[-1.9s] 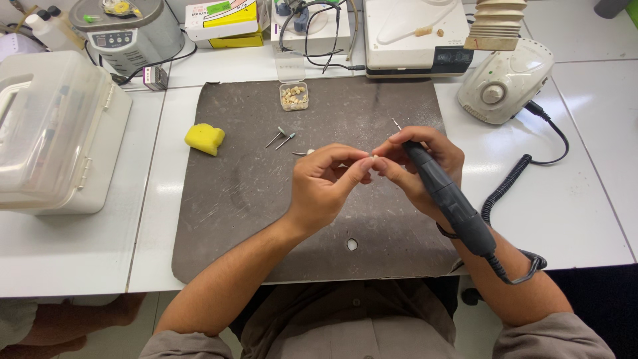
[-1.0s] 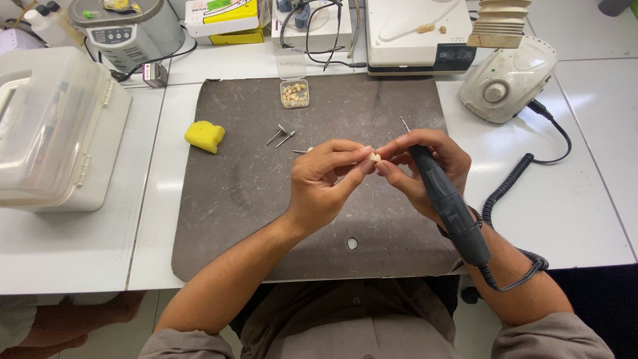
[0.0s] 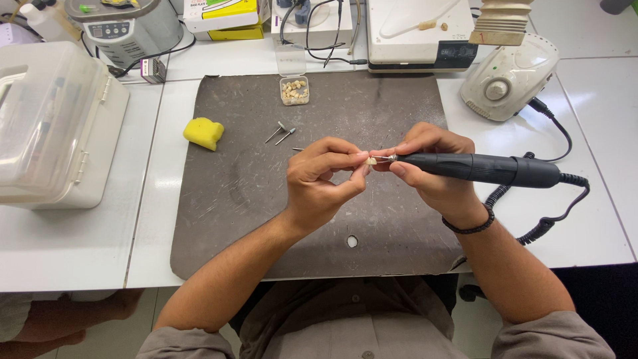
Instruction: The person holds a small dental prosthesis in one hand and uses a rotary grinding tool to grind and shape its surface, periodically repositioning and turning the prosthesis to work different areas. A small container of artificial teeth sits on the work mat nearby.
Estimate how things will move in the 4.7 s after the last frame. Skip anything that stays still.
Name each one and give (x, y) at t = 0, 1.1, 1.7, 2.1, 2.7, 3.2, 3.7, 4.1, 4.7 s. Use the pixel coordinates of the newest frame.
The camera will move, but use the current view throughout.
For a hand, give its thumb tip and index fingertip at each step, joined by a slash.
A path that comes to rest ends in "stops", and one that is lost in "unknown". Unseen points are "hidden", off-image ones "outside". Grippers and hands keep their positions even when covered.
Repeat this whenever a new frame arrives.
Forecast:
black rotary grinding handpiece: (477, 168) (477, 167) (477, 168) (476, 169) (476, 170) (473, 180) (472, 184) (476, 174) (477, 173)

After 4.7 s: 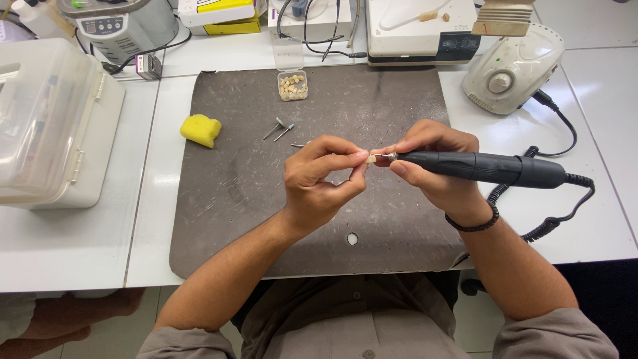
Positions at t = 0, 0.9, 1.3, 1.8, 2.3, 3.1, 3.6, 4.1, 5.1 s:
small ivory dental bridge: (371, 159) (368, 156) (374, 155) (369, 157) (373, 147) stops
black rotary grinding handpiece: (480, 167) (479, 166) (460, 182) (459, 182) (498, 152) (468, 176) stops
left hand: (366, 166)/(367, 158) (362, 164)/(364, 157) (367, 167)/(368, 155) (367, 165)/(357, 145) (363, 155)/(364, 142) stops
right hand: (394, 163)/(398, 152) (395, 166)/(398, 154) (389, 148)/(394, 124) (383, 160)/(393, 129) (425, 127)/(413, 112) (383, 156)/(389, 144) stops

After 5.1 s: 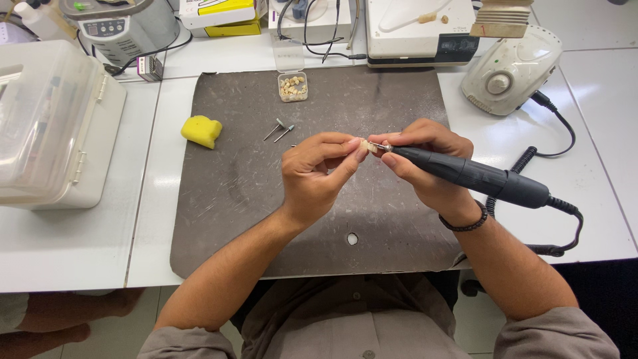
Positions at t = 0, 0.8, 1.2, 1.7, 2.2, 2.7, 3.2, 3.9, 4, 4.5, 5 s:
small ivory dental bridge: (368, 146) (372, 146) (374, 153) (377, 155) (375, 148) (372, 147) (374, 146) (376, 145) (364, 151) stops
black rotary grinding handpiece: (470, 174) (459, 178) (432, 188) (446, 184) (457, 182) (453, 189) (453, 189) (447, 188) (441, 188) (446, 193) (446, 195)
left hand: (359, 153)/(362, 147) (362, 156)/(364, 147) (368, 164)/(371, 153) (371, 167)/(374, 158) (366, 157)/(366, 147) (365, 158)/(361, 145) (363, 157)/(361, 146) (370, 162)/(368, 139) (372, 162)/(374, 133) (357, 146)/(370, 137) (351, 142)/(371, 141)
right hand: (384, 157)/(389, 144) (396, 137)/(405, 117) (375, 154)/(391, 125) (383, 148)/(396, 124) (390, 145)/(406, 121) (385, 152)/(407, 122) (385, 152)/(408, 123) (384, 147)/(401, 122) (380, 150)/(395, 124) (383, 151)/(402, 123) (383, 155)/(402, 126)

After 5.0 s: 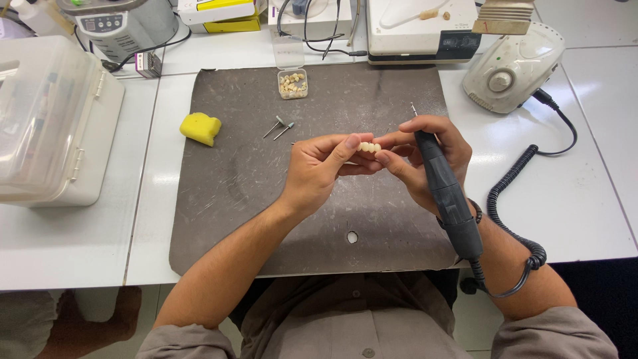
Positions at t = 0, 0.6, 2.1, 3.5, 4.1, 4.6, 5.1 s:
black rotary grinding handpiece: (448, 193) (449, 193) (442, 193) (438, 202) (434, 205) (434, 205) (438, 201)
left hand: (351, 140)/(371, 139) (356, 144)/(372, 139) (357, 143)/(368, 149) (358, 145)/(372, 152) (348, 144)/(369, 153) (351, 147)/(370, 152) (354, 146)/(365, 149)
right hand: (383, 153)/(404, 124) (389, 150)/(407, 122) (376, 156)/(399, 122) (382, 157)/(412, 127) (381, 161)/(414, 132) (382, 160)/(413, 132) (382, 154)/(409, 127)

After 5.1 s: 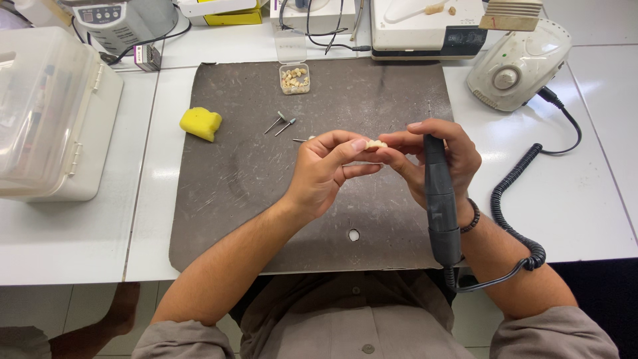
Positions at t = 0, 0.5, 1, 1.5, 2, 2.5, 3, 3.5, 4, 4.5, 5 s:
black rotary grinding handpiece: (441, 198) (443, 197) (442, 198) (490, 156) (479, 154) (477, 154) (476, 156) (475, 158) (474, 159) (478, 163) (476, 165)
right hand: (385, 151)/(412, 123) (387, 152)/(415, 123) (386, 152)/(413, 123) (409, 144)/(410, 129) (396, 149)/(404, 137) (393, 151)/(401, 140) (395, 152)/(402, 141) (393, 151)/(402, 140) (391, 155)/(400, 141) (396, 151)/(405, 141) (392, 157)/(401, 144)

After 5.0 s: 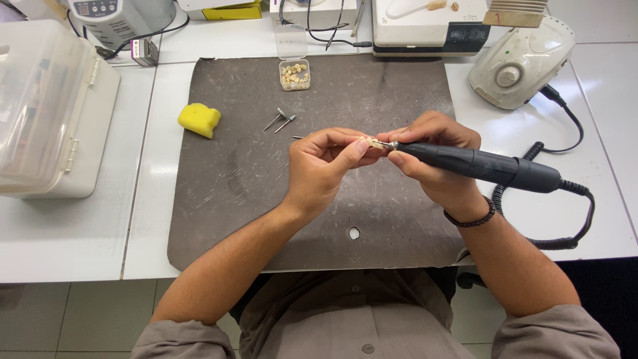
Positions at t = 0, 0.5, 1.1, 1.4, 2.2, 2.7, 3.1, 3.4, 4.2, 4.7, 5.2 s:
black rotary grinding handpiece: (478, 165) (478, 166) (477, 166) (478, 167) (478, 168) (469, 177) (446, 181) (451, 183) (459, 185) (459, 183) (493, 158)
left hand: (361, 142)/(368, 143) (361, 142)/(368, 143) (361, 142)/(368, 142) (360, 143)/(368, 143) (359, 144)/(367, 143) (368, 146)/(374, 140) (372, 150)/(375, 144) (378, 154)/(379, 145) (356, 135)/(366, 140) (368, 146)/(374, 127) (369, 149)/(375, 127)
right hand: (393, 155)/(402, 142) (393, 154)/(403, 143) (392, 155)/(402, 142) (392, 156)/(402, 143) (392, 157)/(400, 145) (403, 131)/(411, 110) (382, 148)/(398, 115) (389, 140)/(402, 114) (393, 143)/(413, 114) (401, 143)/(412, 112) (405, 144)/(413, 137)

